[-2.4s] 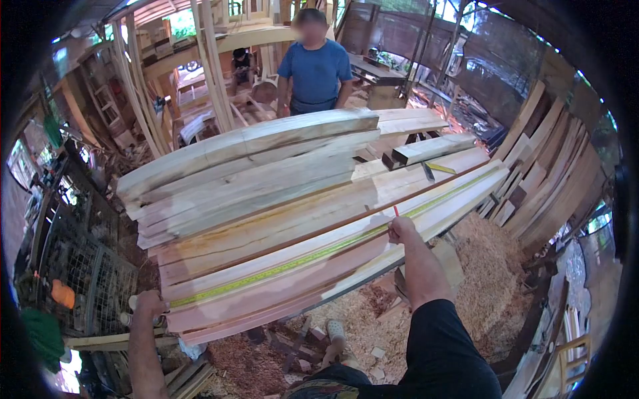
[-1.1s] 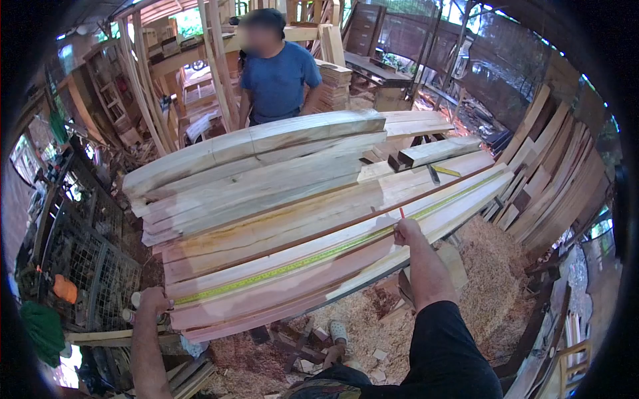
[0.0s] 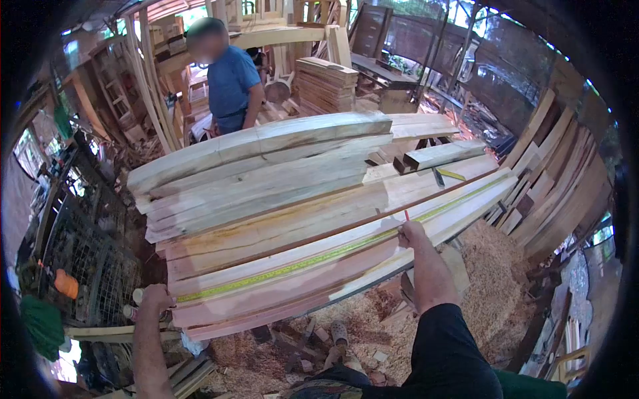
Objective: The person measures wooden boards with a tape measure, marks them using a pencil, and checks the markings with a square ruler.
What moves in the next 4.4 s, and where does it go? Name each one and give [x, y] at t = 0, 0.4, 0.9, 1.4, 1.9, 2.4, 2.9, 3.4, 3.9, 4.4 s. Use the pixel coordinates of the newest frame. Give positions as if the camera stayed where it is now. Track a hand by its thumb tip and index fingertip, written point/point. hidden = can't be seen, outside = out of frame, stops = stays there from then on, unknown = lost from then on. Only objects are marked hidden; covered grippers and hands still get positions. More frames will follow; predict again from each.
red carpenter pencil: [407, 217] [408, 217] [408, 218] [486, 183] [512, 178] [291, 324] [367, 230] [366, 238] stops
yellow tape measure: [341, 249] [341, 250] [337, 251] [323, 256] [324, 256] [324, 256] [315, 260] stops
right hand: [398, 229]/[400, 232] [399, 231]/[400, 233] [400, 227]/[401, 231] [478, 188]/[452, 169] [509, 186]/[513, 170] [276, 347]/[255, 340] [358, 222]/[364, 214] [365, 233]/[368, 221] stops

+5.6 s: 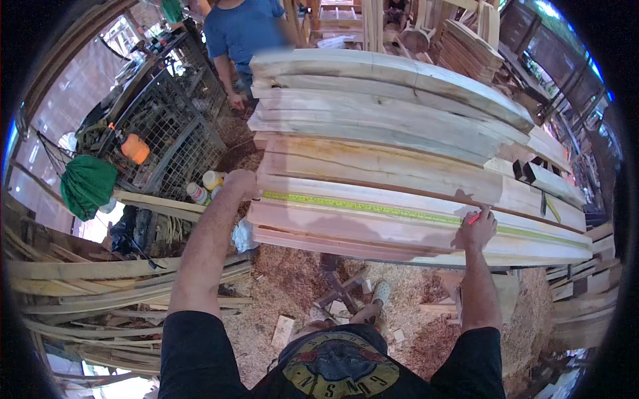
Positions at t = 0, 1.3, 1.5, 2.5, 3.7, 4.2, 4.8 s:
red carpenter pencil: [474, 218] [474, 218] [477, 219] [308, 203] [290, 204] [308, 204] [304, 204]
yellow tape measure: [409, 213] [409, 213] [409, 212] [375, 209] [371, 210] [377, 210] [377, 209]
right hand: [474, 214]/[481, 206] [474, 214]/[481, 206] [477, 214]/[486, 204] [295, 199]/[295, 200] [273, 201]/[275, 199] [293, 200]/[293, 198] [287, 201]/[288, 200]

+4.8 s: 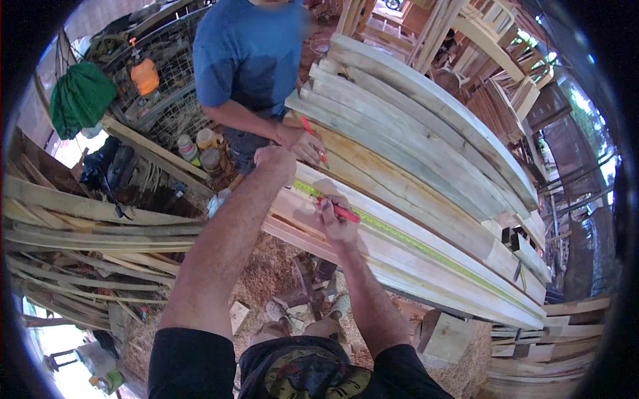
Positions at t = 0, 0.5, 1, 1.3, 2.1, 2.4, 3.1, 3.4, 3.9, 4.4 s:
red carpenter pencil: [340, 210] [349, 212] [351, 211] [351, 211] [350, 211] [366, 217] [405, 243] [421, 255] [447, 273] [452, 264]
yellow tape measure: [404, 237] [407, 239] [413, 243] [414, 245] [414, 246] [414, 244] [416, 243] [417, 244] [411, 242] [411, 241]
right hand: [324, 201]/[324, 200] [334, 201]/[330, 202] [335, 203]/[335, 205] [335, 204]/[335, 208] [336, 204]/[334, 210] [359, 210]/[350, 216] outside outside [448, 260]/[435, 255] [446, 260]/[451, 258]

